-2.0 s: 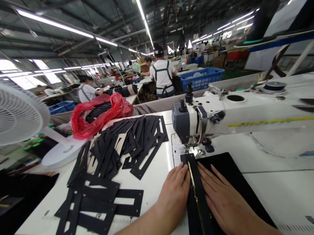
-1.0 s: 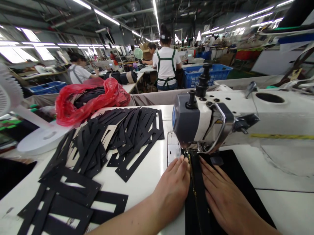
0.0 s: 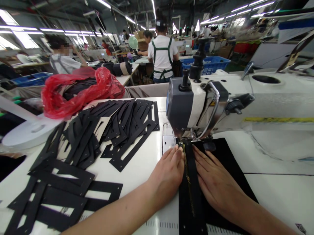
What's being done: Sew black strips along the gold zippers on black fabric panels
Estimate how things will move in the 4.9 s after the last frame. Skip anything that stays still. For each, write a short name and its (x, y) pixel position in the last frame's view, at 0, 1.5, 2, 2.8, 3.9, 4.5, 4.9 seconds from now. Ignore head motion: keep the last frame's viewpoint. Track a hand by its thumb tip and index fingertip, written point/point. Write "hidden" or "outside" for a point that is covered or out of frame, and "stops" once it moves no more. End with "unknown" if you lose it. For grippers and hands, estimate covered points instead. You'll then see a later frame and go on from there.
black fabric panel with gold zipper and black strip: (209, 183) (207, 166) (209, 159) (206, 152) (204, 152) (206, 149) (205, 144)
left hand: (181, 164)/(187, 154) (180, 167)/(187, 160) (181, 164)/(185, 160) (178, 161)/(183, 157) (177, 165)/(186, 159) (183, 165)/(186, 163) (183, 154)/(184, 154)
right hand: (198, 173)/(185, 153) (200, 175)/(185, 157) (199, 175)/(184, 156) (197, 149)/(190, 152) (195, 157)/(189, 155) (199, 170)/(185, 161) (196, 159)/(185, 156)

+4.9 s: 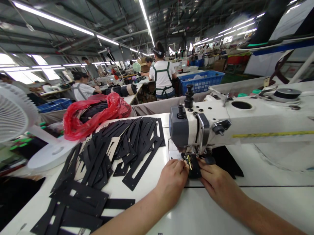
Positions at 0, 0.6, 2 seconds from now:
black fabric panel with gold zipper and black strip: (209, 158) (207, 156) (205, 153)
right hand: (202, 173)/(191, 171) (203, 170)/(193, 169) (200, 161)/(192, 159)

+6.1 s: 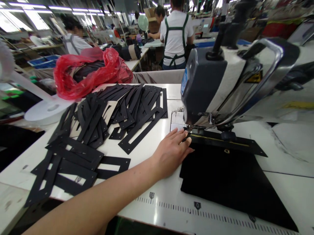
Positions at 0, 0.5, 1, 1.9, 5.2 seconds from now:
black fabric panel with gold zipper and black strip: (228, 171) (223, 170) (224, 173) (241, 158) (226, 168)
left hand: (193, 149)/(193, 140) (191, 150)/(193, 141) (198, 169)/(205, 156) (220, 146)/(216, 150) (187, 145)/(190, 140)

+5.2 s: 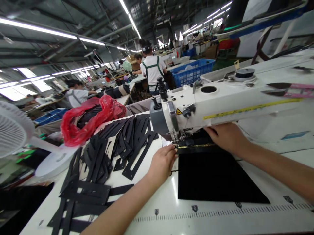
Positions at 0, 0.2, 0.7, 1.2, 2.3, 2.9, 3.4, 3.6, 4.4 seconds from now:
black fabric panel with gold zipper and black strip: (209, 166) (206, 163) (209, 160) (211, 160) (210, 155) (196, 172) (193, 177) (198, 166) (193, 172)
left hand: (176, 157)/(178, 152) (174, 150)/(176, 150) (177, 156)/(179, 155) (177, 154)/(180, 152) (175, 150)/(178, 150) (176, 162)/(178, 157) (172, 165)/(177, 161) (191, 177)/(196, 165) (181, 155)/(182, 155)
right hand: (202, 130)/(203, 134) (191, 162)/(187, 160) (185, 158)/(183, 155) (185, 156)/(180, 147) (184, 152)/(179, 145) (192, 203)/(188, 175) unknown

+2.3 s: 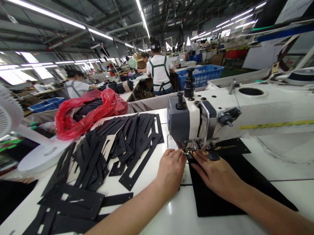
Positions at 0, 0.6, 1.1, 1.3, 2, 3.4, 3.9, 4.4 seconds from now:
black fabric panel with gold zipper and black strip: (228, 171) (213, 192) (208, 197) (224, 189) (218, 197) (223, 197) (227, 200) (229, 200)
left hand: (184, 159)/(187, 160) (185, 175)/(188, 169) (181, 178)/(186, 174) (208, 200)/(215, 185) (194, 169)/(196, 168) (187, 172)/(187, 174) (187, 175)/(187, 172) (186, 173)/(188, 162)
right hand: (195, 164)/(189, 154) outside/(203, 195) unknown

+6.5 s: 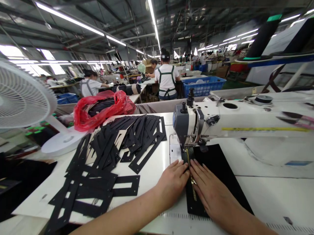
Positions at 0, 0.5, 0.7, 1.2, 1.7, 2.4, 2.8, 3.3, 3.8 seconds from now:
black fabric panel with gold zipper and black strip: (211, 178) (211, 175) (211, 171) (207, 163) (204, 158) (203, 159) (204, 159) (205, 154) (206, 153)
left hand: (187, 177)/(192, 172) (187, 174)/(192, 169) (187, 168)/(191, 166) (188, 161)/(191, 160) (182, 160)/(188, 158) (187, 162)/(191, 159) (187, 162)/(191, 158) (180, 166)/(187, 160) (185, 165)/(186, 165)
right hand: (196, 184)/(188, 169) (197, 180)/(189, 165) (196, 175)/(189, 161) (195, 164)/(187, 154) (192, 156)/(185, 151) (192, 150)/(194, 152) (193, 148)/(194, 152) (196, 161)/(189, 158) (196, 167)/(187, 162)

